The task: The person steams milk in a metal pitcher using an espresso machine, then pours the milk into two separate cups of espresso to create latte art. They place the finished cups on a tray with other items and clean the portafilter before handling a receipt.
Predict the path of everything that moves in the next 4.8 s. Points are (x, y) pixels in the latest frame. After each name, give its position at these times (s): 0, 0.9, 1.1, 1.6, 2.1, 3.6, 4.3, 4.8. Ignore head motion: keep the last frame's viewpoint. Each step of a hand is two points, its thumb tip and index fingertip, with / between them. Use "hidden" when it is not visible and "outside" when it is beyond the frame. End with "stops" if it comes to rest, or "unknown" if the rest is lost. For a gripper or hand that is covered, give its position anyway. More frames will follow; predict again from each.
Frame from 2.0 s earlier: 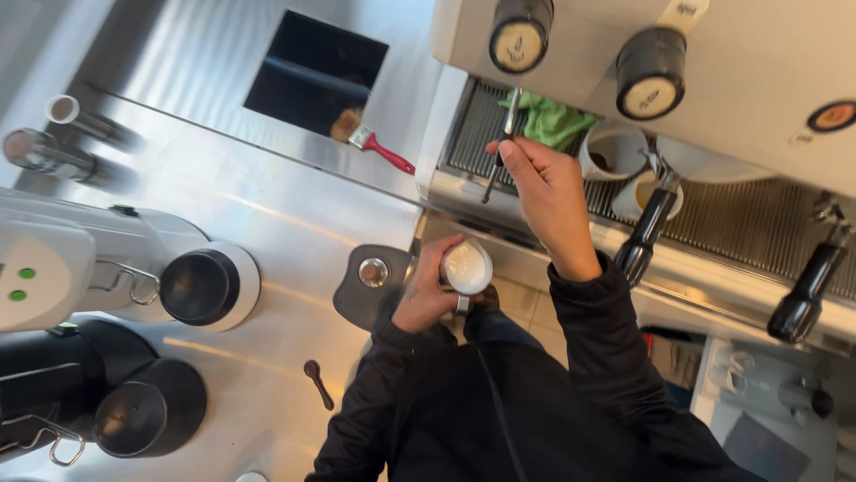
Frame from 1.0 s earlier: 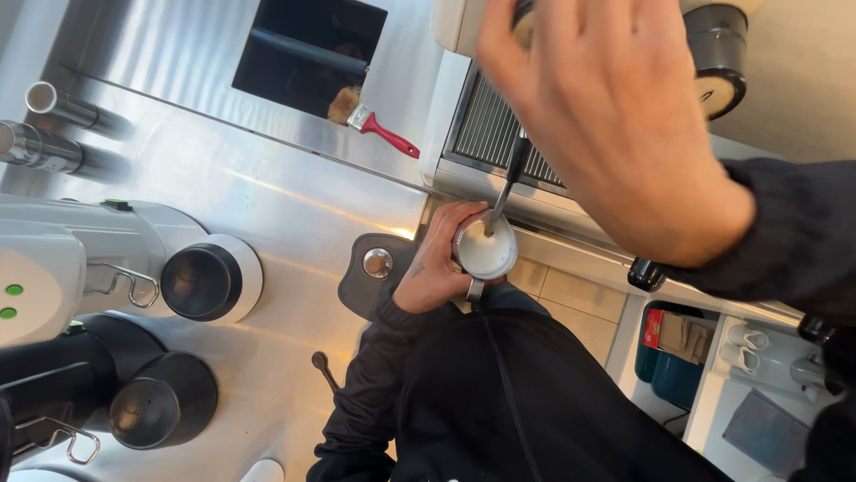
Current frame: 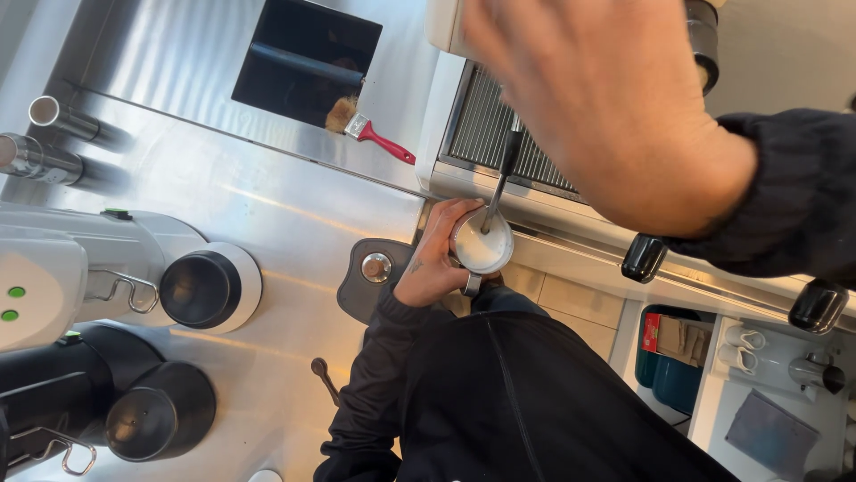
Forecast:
left hand: (476, 272)/(479, 200) (496, 274)/(483, 201) (499, 276)/(483, 200) (496, 277)/(480, 202) (489, 274)/(469, 201) (519, 275)/(500, 209) unknown
right hand: (535, 66)/(499, 20) (513, 58)/outside (547, 30)/outside (537, 238)/(558, 207) (517, 228)/(473, 214) (541, 238)/(509, 215) (569, 281)/(551, 255) (535, 254)/(507, 233)

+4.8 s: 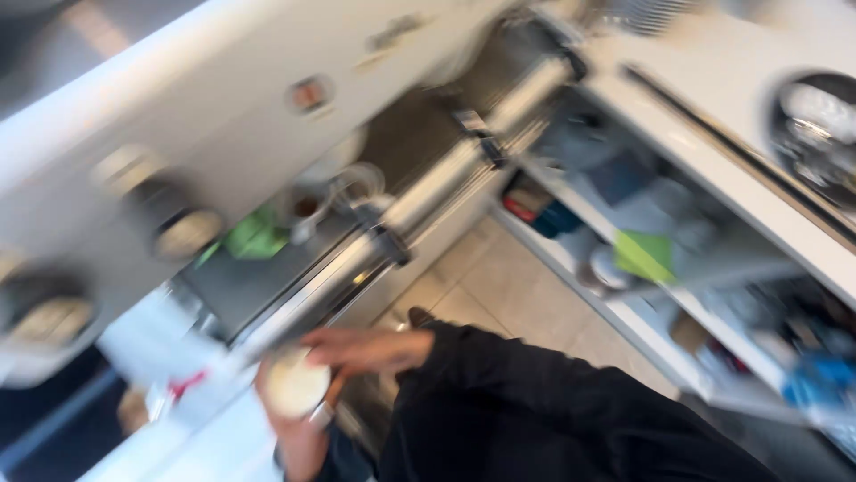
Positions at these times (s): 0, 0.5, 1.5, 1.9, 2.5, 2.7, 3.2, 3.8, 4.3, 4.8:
small metal milk pitcher: (296, 383) (276, 390) (275, 389) (277, 386) (279, 385) (279, 385) (280, 384) (275, 388) (282, 384) (287, 379)
left hand: (332, 394)/(275, 360) (308, 391)/(233, 375) (306, 396)/(229, 374) (308, 394)/(231, 372) (310, 393)/(233, 370) (310, 394)/(234, 369) (310, 392)/(236, 368) (311, 391)/(238, 368) (317, 389)/(248, 361) (323, 387)/(254, 356)
right hand: (312, 357)/(294, 355) (284, 362)/(271, 361) (284, 357)/(274, 353) (288, 354)/(278, 354) (288, 353)/(279, 352) (289, 354)/(281, 351) (288, 352)/(280, 350) (272, 344)/(248, 331) (157, 328)/(99, 322) (106, 308)/outside

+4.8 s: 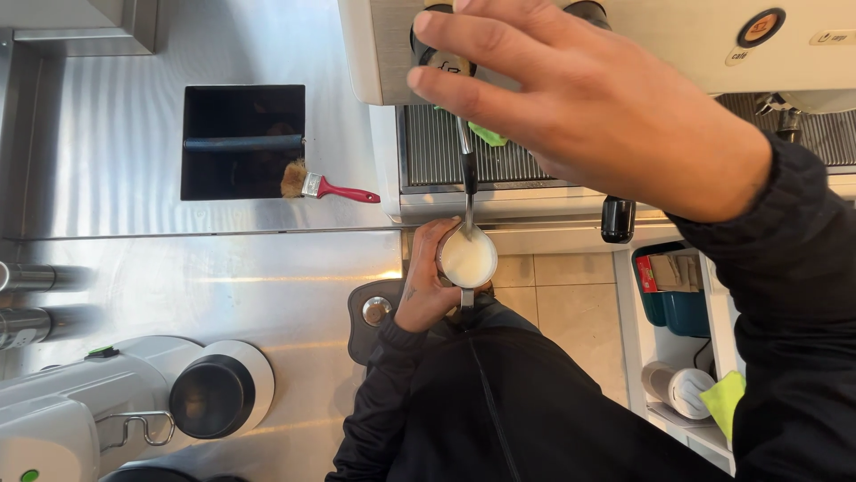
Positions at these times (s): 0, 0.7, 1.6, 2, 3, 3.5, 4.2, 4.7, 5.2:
small metal milk pitcher: (467, 258) (472, 259) (476, 257) (474, 258) (469, 248) (462, 243) (452, 242) (448, 243) (445, 250)
black steam knob: (443, 56) (450, 57) (442, 50) (430, 55) (390, 62) stops
crumpled green cloth: (488, 135) (488, 135) (488, 135) (488, 135) (488, 135) (488, 135) (488, 135) (473, 72) (454, 204)
left hand: (487, 288)/(457, 219) (491, 287)/(461, 220) (496, 286)/(465, 217) (494, 284)/(462, 217) (491, 276)/(457, 208) (487, 274)/(446, 207) (462, 288)/(470, 294) (447, 280)/(463, 292) (440, 285)/(454, 296)
right hand: (505, 107)/(431, 69) (477, 86)/(425, 61) (478, 71)/(434, 52) (429, 77)/(447, 21) (520, 128)/(490, 106) (496, 236)/(465, 212) (482, 235)/(459, 215) (469, 90)/(476, 56) (496, 172)/(474, 162)

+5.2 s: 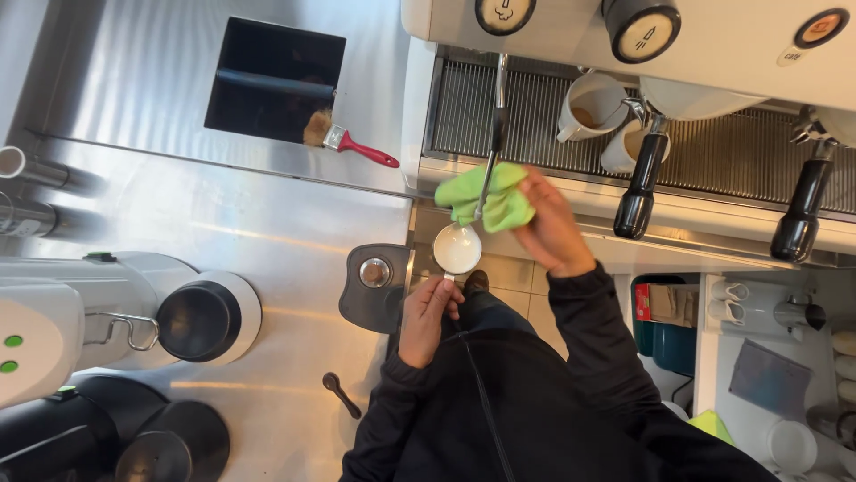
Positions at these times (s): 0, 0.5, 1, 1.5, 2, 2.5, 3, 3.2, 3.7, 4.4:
small metal milk pitcher: (457, 249) (428, 290) (453, 324) (681, 363) outside outside outside outside outside outside
steam wand with black grip: (498, 131) (516, 134) (437, 117) hidden hidden hidden hidden hidden hidden hidden
crumpled green cloth: (487, 195) (475, 208) (424, 156) (424, 156) hidden hidden hidden hidden hidden hidden
left hand: (448, 281)/(459, 295) (421, 326)/(435, 340) (444, 362)/(453, 377) (657, 386)/(650, 409) outside outside outside outside outside outside
right hand: (523, 179)/(502, 168) (481, 184)/(483, 176) (470, 253)/(479, 202) (783, 454)/(778, 412) outside outside outside outside outside outside

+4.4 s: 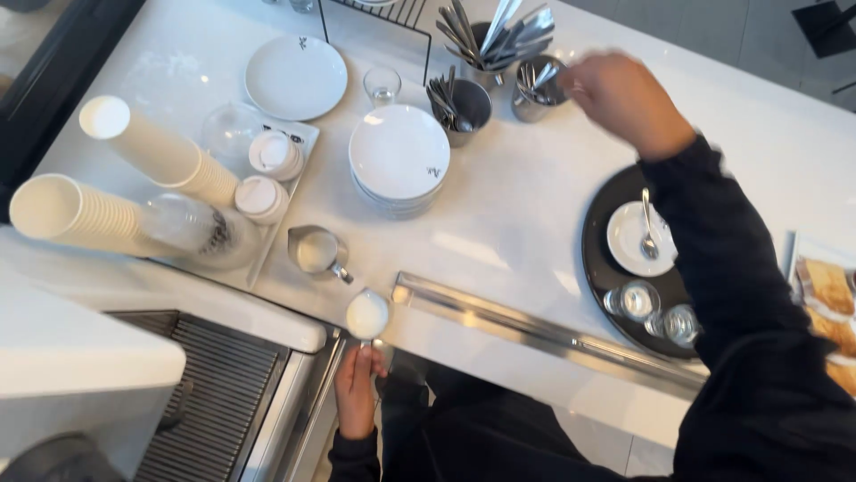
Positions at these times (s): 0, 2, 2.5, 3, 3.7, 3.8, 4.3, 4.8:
small metal milk pitcher: (366, 315) hidden (455, 411) (491, 367) (496, 335) (504, 336) (473, 347) outside
metal table knife: (551, 78) (855, 297) (816, 274) outside hidden hidden hidden hidden
right hand: (560, 93)/(564, 88) (847, 317)/(848, 316) (810, 288)/(811, 290) (677, 358)/(681, 360) (526, 362)/(514, 367) (526, 360)/(508, 367) (503, 356)/(510, 376) outside

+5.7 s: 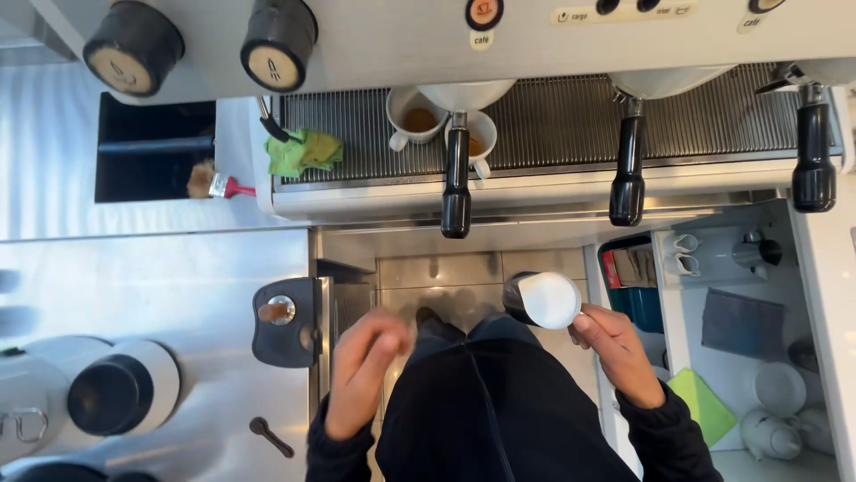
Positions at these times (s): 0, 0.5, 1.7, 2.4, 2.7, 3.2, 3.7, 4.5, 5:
small metal milk pitcher: (546, 300) (514, 286) (575, 304) outside outside outside outside (811, 288) (676, 317)
left hand: (395, 334)/(402, 342) (453, 263)/(479, 264) (515, 278)/(539, 283) (605, 294)/(622, 302) (606, 292)/(622, 297) (607, 288)/(624, 292) (606, 286)/(624, 290) (609, 297)/(596, 327) (575, 295)/(566, 327)
right hand: (579, 317)/(578, 340) (544, 304)/(548, 327) (607, 325)/(601, 346) outside/(854, 354) outside outside outside/(849, 299) (831, 319)/(802, 333) (709, 341)/(705, 360)

